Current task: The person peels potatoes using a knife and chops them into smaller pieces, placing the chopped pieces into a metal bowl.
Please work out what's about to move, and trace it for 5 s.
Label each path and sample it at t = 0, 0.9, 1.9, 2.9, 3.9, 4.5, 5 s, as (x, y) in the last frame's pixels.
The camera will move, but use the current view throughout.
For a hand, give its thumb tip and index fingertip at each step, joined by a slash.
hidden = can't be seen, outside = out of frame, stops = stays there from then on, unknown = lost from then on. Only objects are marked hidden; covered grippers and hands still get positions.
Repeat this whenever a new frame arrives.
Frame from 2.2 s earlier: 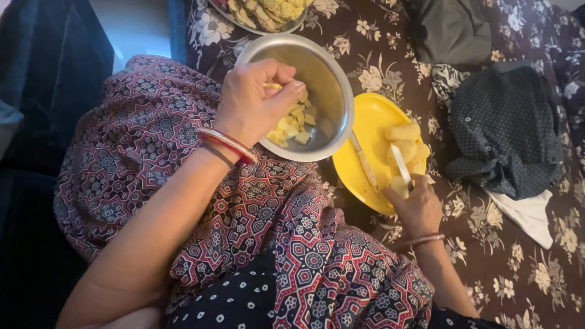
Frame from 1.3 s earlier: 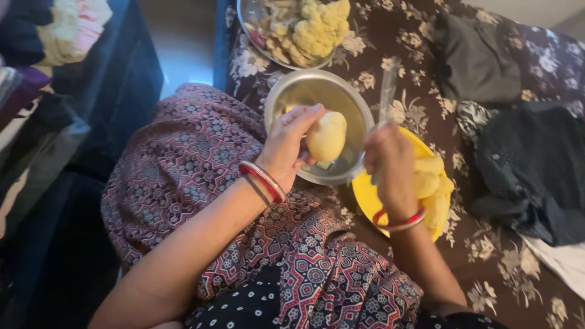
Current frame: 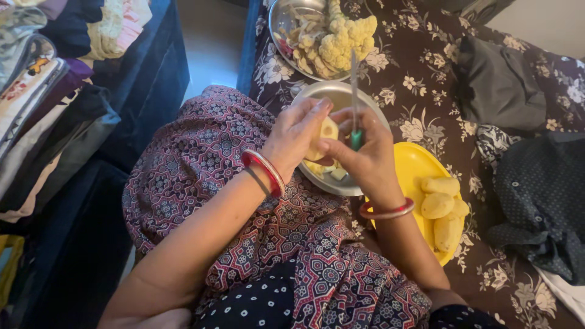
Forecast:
green-handled knife: (355, 111) (365, 87) (371, 122) (344, 162) (371, 154) (363, 145) (363, 143)
peeled oval potato: (322, 137) (322, 129) (344, 143) (331, 144) (333, 158) (335, 164) (335, 163)
left hand: (325, 102)/(333, 113) (326, 107)/(331, 92) (347, 142)/(347, 114) (331, 137)/(343, 122) (334, 148)/(343, 143) (340, 156)/(347, 151) (342, 154)/(349, 148)
right hand: (324, 142)/(336, 125) (346, 81)/(345, 82) (333, 170)/(361, 125) (354, 162)/(349, 191) (374, 161)/(357, 173) (352, 172)/(345, 159) (345, 171)/(349, 159)

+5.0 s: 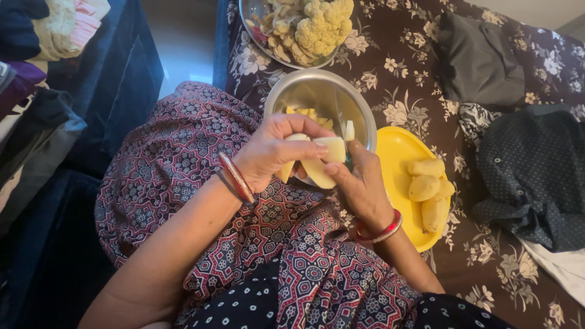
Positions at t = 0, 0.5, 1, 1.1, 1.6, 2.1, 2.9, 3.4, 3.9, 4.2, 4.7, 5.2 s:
green-handled knife: (344, 133) (342, 138) (334, 140) (341, 138) (337, 142) (331, 147) (349, 135) (351, 135) (344, 142) (341, 137) (344, 137) (350, 137)
right hand: (327, 164)/(332, 150) (341, 154)/(325, 149) (334, 153)/(323, 149) (333, 155)/(328, 142) (337, 157)/(324, 151) (330, 160)/(319, 156) (345, 159)/(329, 152) (339, 162)/(332, 150) (346, 152)/(335, 172) (339, 166)/(329, 157) (326, 163)/(332, 144) (327, 167)/(343, 159)

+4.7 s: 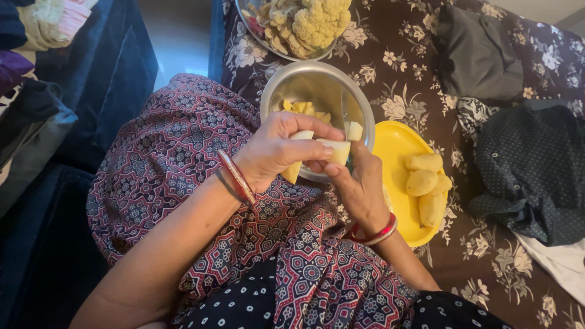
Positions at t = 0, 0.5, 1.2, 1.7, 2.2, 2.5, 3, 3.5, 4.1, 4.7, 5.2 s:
green-handled knife: (346, 133) (352, 133) (340, 147) (350, 131) (331, 118) (314, 127) (352, 129) (344, 124) (335, 126) (340, 136) (338, 136)
peeled oval potato: (315, 150) (313, 146) (308, 136) (325, 139) (313, 138) (321, 136) (312, 125) (316, 133) stops
left hand: (327, 148)/(340, 139) (325, 145)/(337, 131) (323, 143)/(331, 102) (324, 108)/(320, 121) (312, 109)/(321, 119) (309, 99)/(323, 109) (313, 119)/(320, 102) (322, 131)/(318, 118) (324, 132)/(326, 124) (322, 130)/(330, 123) (327, 133)/(333, 128)
right hand: (328, 160)/(334, 141) (328, 164)/(344, 156) (356, 140)/(339, 178) (327, 159)/(326, 154) (296, 175)/(330, 136) (309, 166)/(314, 138) (349, 141)/(340, 160) (342, 143)/(327, 141) (340, 142)/(321, 153) (345, 145)/(330, 167) (341, 148)/(329, 169)

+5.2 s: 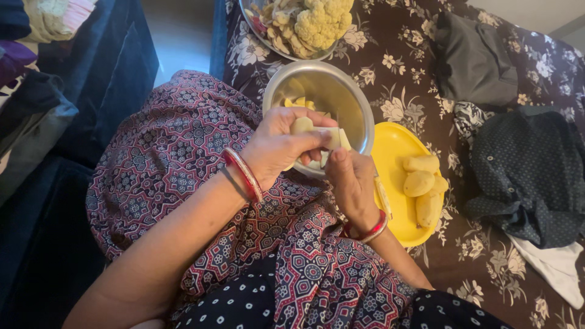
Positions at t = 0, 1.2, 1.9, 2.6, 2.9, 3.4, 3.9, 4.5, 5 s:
green-handled knife: (339, 137) (337, 135) (363, 124) (346, 136) (353, 134) (340, 133) stops
peeled oval potato: (314, 134) (306, 120) (333, 133) (334, 144) (330, 141) (326, 135) (335, 148) stops
left hand: (329, 135)/(335, 129) (326, 129)/(332, 98) (324, 137)/(331, 120) (325, 145)/(332, 138) (326, 140)/(332, 133) (325, 144)/(328, 131) (327, 147)/(336, 141) stops
right hand: (343, 150)/(329, 171) (348, 136)/(333, 169) (351, 148)/(343, 136) (347, 153)/(334, 172) (344, 156)/(335, 153) (347, 147)/(327, 160) (330, 155)/(323, 148) stops

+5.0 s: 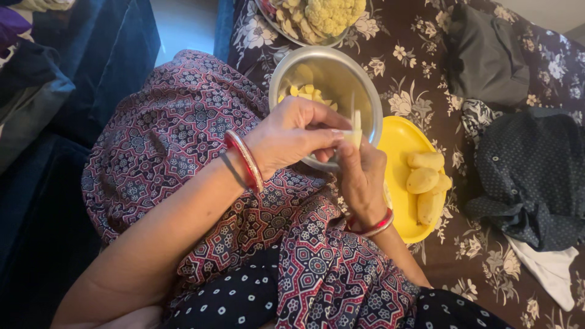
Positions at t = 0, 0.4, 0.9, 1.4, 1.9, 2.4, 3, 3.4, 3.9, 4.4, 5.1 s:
green-handled knife: (353, 123) (357, 117) (352, 140) (350, 117) (392, 153) (441, 180) (438, 182) (437, 183) (458, 173) (390, 115) (297, 107)
peeled oval potato: (348, 136) (347, 140) (345, 128) (346, 134) (323, 143) (323, 143) (323, 143) (323, 143) hidden hidden hidden
long peeled potato: (431, 207) (431, 207) (431, 207) (431, 207) (428, 199) (427, 192) (419, 200) (420, 196) (405, 165) (349, 129) (327, 104)
left hand: (339, 136)/(350, 132) (340, 136)/(346, 129) (334, 125)/(340, 119) (338, 132)/(346, 126) (318, 106)/(324, 73) (322, 96)/(318, 62) (324, 97)/(319, 66) (329, 96)/(327, 67) (399, 139)/(406, 139) (346, 94)/(367, 101) (307, 66)/(333, 72)
right hand: (348, 145)/(333, 142) (338, 146)/(343, 122) (361, 133)/(345, 165) (338, 136)/(334, 134) (408, 128)/(386, 156) (411, 189)/(442, 190) (432, 206)/(440, 210) (411, 186)/(437, 189) (475, 171)/(439, 156) (343, 162)/(372, 114) (303, 139)/(294, 131)

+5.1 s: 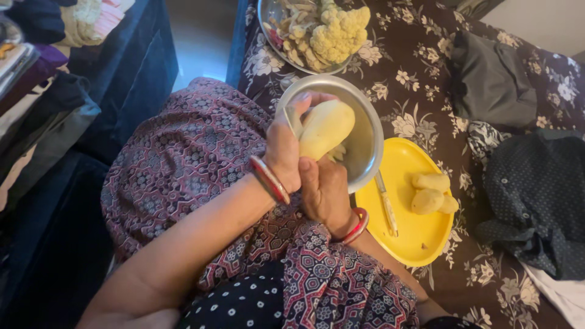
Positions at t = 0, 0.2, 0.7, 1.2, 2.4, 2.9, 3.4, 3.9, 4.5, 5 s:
green-handled knife: (297, 133) (316, 170) (372, 149) (385, 128) (334, 141) (326, 161) (366, 146) (356, 145) (353, 145) (357, 142)
long peeled potato: (324, 130) (314, 133) (316, 138) (332, 158) (316, 164) (304, 148) (313, 148) (316, 155) (314, 158) (315, 162)
left hand: (306, 97)/(330, 101) (310, 110)/(332, 101) (317, 126)/(311, 116) (336, 157)/(350, 115) (328, 154)/(355, 118) (306, 149)/(328, 118) (317, 133)/(317, 121) (319, 147)/(324, 134) (319, 149)/(323, 138) (321, 152)/(328, 143)
right hand: (302, 161)/(296, 154) (321, 151)/(309, 182) (345, 162)/(351, 167) (321, 184)/(369, 136) (350, 173)/(316, 164) (333, 169)/(330, 199) (339, 166)/(346, 143) (354, 157)/(338, 167) (352, 158)/(338, 176) (349, 164)/(332, 150)

